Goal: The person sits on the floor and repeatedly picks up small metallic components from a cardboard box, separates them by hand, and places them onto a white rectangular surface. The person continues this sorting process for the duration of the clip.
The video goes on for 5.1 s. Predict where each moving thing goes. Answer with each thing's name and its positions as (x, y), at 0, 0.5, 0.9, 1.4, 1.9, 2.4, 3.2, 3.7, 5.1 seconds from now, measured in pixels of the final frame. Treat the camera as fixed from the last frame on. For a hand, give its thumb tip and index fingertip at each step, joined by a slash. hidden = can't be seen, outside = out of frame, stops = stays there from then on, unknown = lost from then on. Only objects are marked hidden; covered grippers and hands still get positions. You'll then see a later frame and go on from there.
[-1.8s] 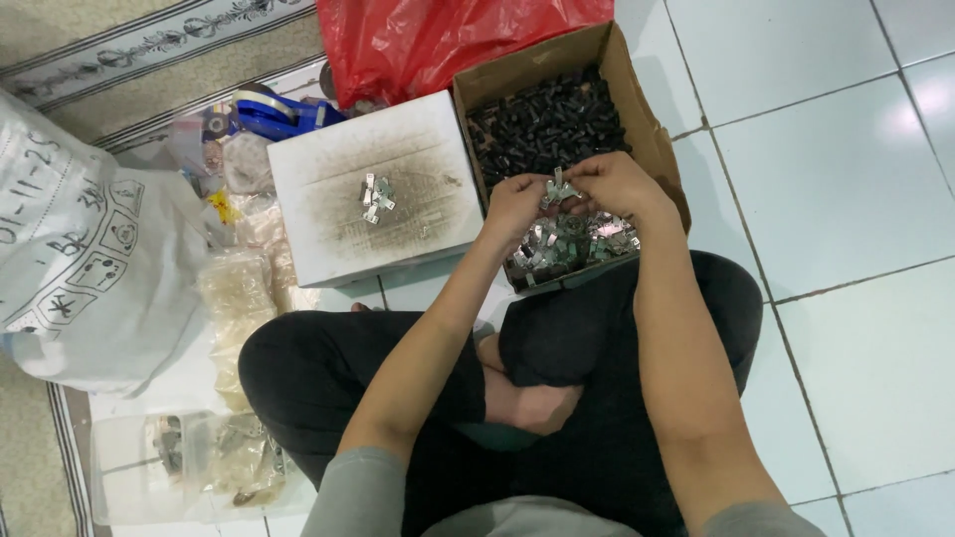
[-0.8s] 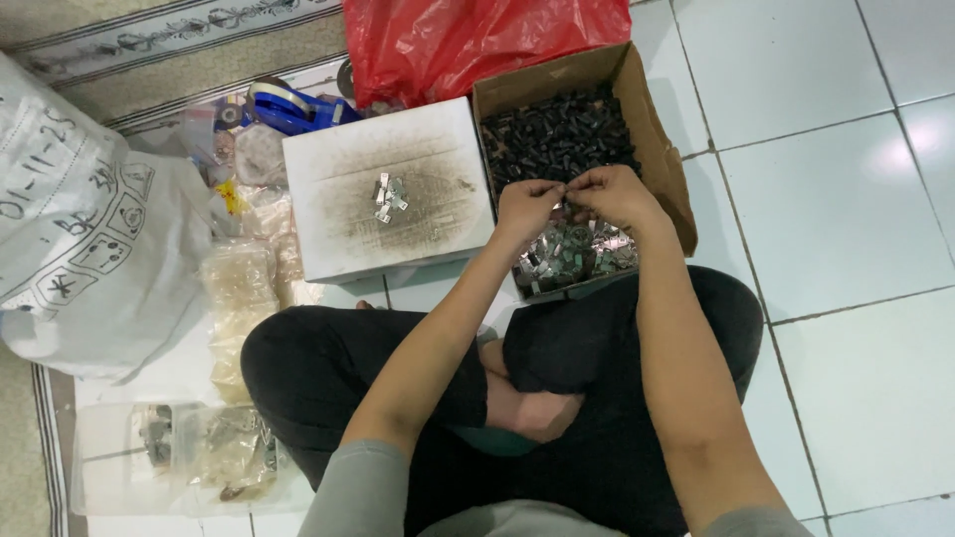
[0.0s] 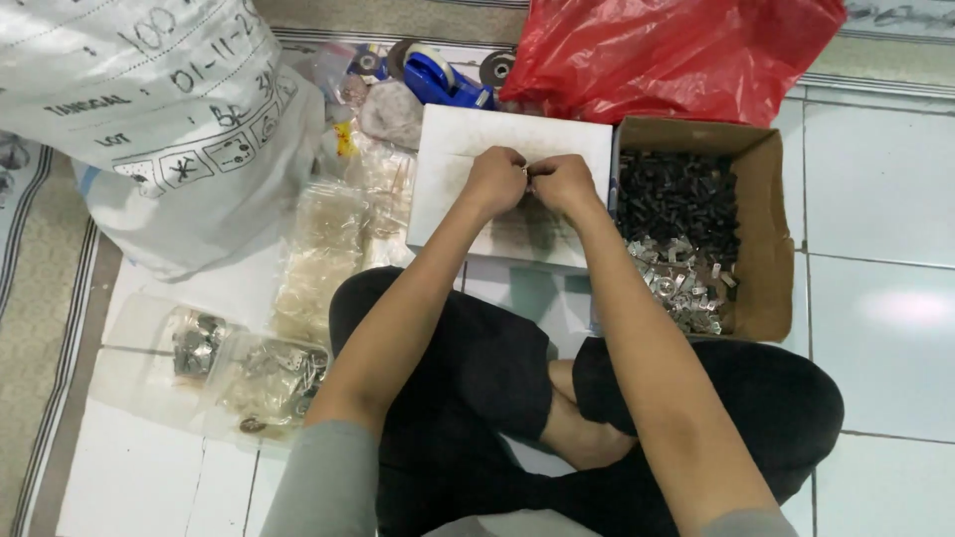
bunch of small silver metal clips: hidden hidden hidden hidden (684, 273) (683, 262) (663, 251) (672, 270) (665, 250)
left hand: (515, 166)/(520, 163) (486, 176)/(492, 164) (557, 189)/(566, 166) (655, 284)/(660, 275) (673, 292)/(672, 278) (675, 273)/(683, 254) (676, 235)/(670, 231) (669, 257)/(670, 263) (675, 227)/(684, 230)
right hand: (533, 182)/(527, 169) (547, 195)/(539, 176) (680, 228)/(672, 209) (683, 298)/(683, 282) (697, 297)/(685, 280) (690, 277)/(691, 270) (655, 288)/(655, 290) (692, 275)/(688, 267) (632, 285)/(639, 273)

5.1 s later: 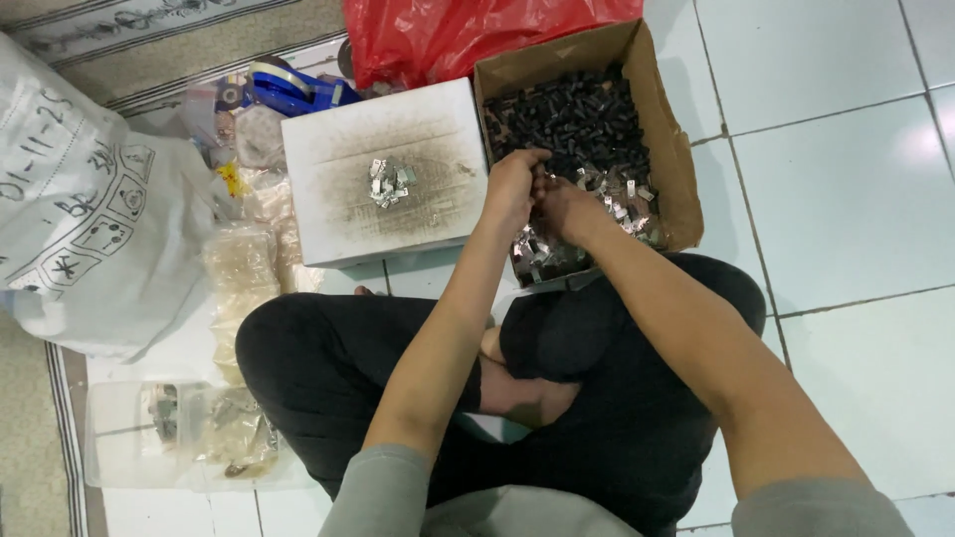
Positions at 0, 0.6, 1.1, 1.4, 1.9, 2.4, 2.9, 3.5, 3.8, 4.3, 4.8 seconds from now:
bunch of small silver metal clips: (539, 182) (571, 182) (580, 179) (567, 186) (576, 185) (575, 185) (564, 189) (539, 185) (542, 181) (533, 169) (532, 172)
left hand: (539, 156)/(551, 155) (572, 182)/(577, 184) (568, 194)/(565, 177) (566, 175)/(569, 176) (573, 173)/(572, 171) (566, 175)/(570, 175) (549, 168)/(567, 177) (533, 155)/(546, 171) (532, 154)/(546, 165) (532, 145)/(535, 153) (521, 148)/(529, 156)
right hand: (537, 224)/(543, 209) (570, 186)/(576, 172) (578, 170)/(581, 169) (572, 186)/(574, 176) (579, 180)/(576, 175) (580, 182)/(578, 175) (578, 164)/(580, 160) (547, 213)/(553, 200) (570, 201)/(565, 183) (542, 195)/(545, 187) (557, 181)/(553, 170)

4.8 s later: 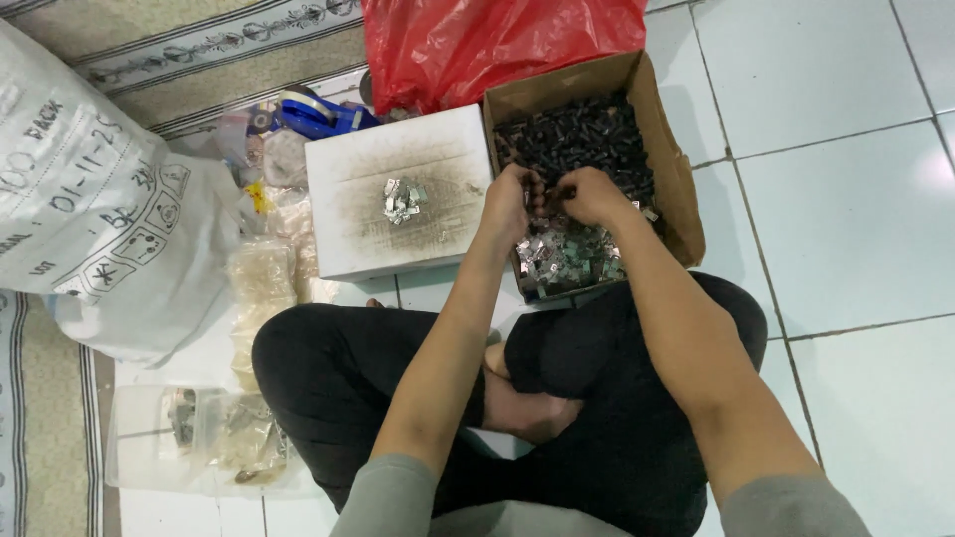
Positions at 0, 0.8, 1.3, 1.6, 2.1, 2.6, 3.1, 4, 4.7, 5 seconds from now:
bunch of small silver metal clips: (539, 194) (472, 184) (404, 176) (395, 191) hidden hidden hidden hidden hidden hidden
small clear plastic bag: hidden hidden hidden hidden hidden hidden (268, 263) (245, 231) (394, 231) (397, 228)
left hand: (529, 171)/(537, 179) (468, 193)/(477, 178) (387, 193)/(391, 165) (355, 206)/(351, 177) (369, 207)/(366, 176) (305, 213)/(296, 191) (265, 269)/(263, 257) (244, 230)/(234, 230) (393, 216)/(395, 216) (391, 220)/(399, 207)
right hand: (564, 203)/(560, 193) (478, 191)/(479, 173) (423, 179)/(412, 166) (419, 211)/(426, 160) (424, 194)/(419, 168) (434, 189)/(429, 166) (442, 176)/(439, 156) (404, 184)/(404, 173) (405, 226)/(412, 225) (409, 237)/(421, 228)

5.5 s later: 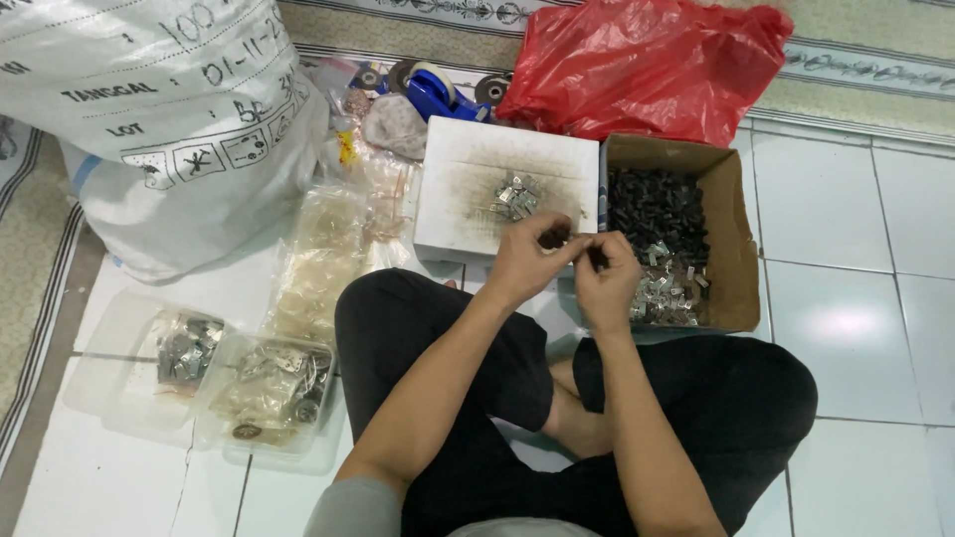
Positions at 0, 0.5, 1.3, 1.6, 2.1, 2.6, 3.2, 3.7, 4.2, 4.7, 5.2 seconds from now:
small clear plastic bag: (575, 243) (575, 254) (562, 253) (567, 239) (562, 233) (494, 185) (501, 187) (509, 187) (505, 186) (500, 183) (508, 185)
left hand: (584, 241)/(573, 228) (577, 247)/(581, 243) (551, 261)/(548, 264) (574, 267)/(575, 209) (578, 246)/(573, 205) (507, 198)/(487, 164) (514, 196)/(495, 166) stops
right hand: (582, 237)/(577, 243) (574, 260)/(581, 253) (572, 250)/(570, 246) (578, 229)/(576, 223) (585, 219)/(579, 211) (505, 228)/(546, 172) (523, 204)/(525, 203) (539, 177)/(538, 158) (542, 169)/(538, 149) (519, 205)/(516, 203) (534, 167)/(536, 153)

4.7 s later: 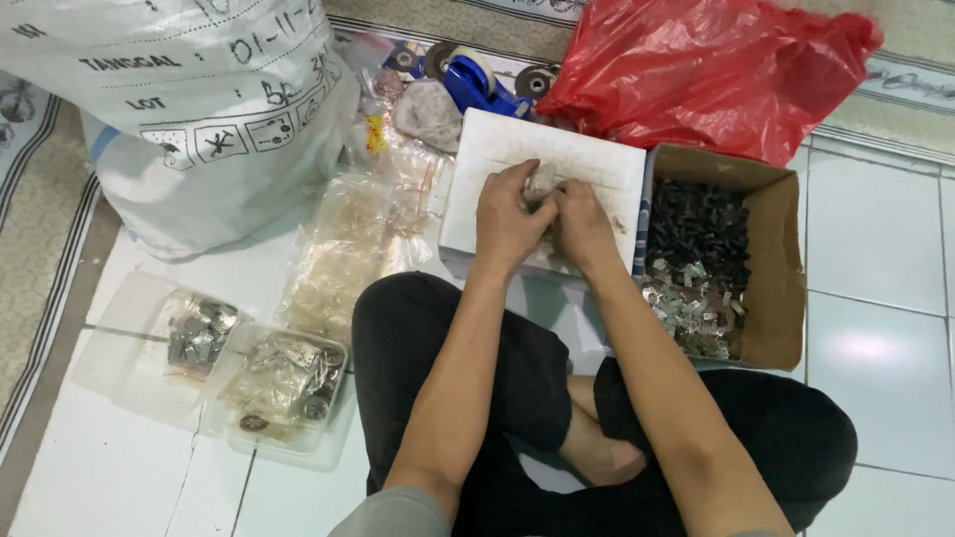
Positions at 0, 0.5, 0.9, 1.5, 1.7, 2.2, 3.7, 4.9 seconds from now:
right hand: (551, 212)/(549, 208) (574, 175)/(579, 160) (556, 171)/(549, 163) (548, 188)/(551, 171) (582, 195)/(596, 178) (547, 219)/(554, 205) (587, 161)/(580, 149) (568, 177)/(566, 166)

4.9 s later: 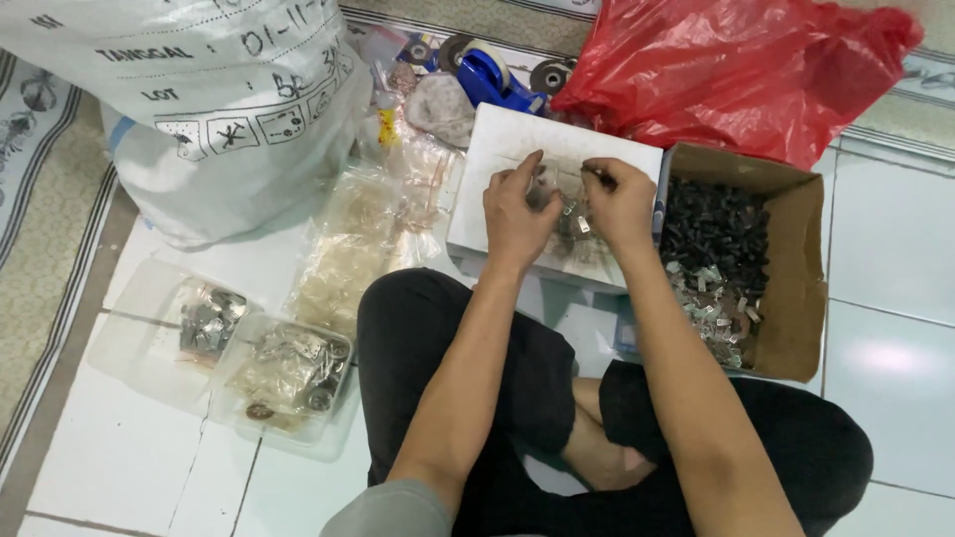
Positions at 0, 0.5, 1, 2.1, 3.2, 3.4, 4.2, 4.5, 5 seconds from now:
right hand: (585, 175)/(584, 163) (548, 155)/(547, 141) (589, 166)/(588, 155) (572, 192)/(574, 181) (561, 208)/(552, 202) (566, 199)/(563, 187) (551, 162)/(541, 145) (584, 212)/(582, 175) (577, 230)/(568, 211)

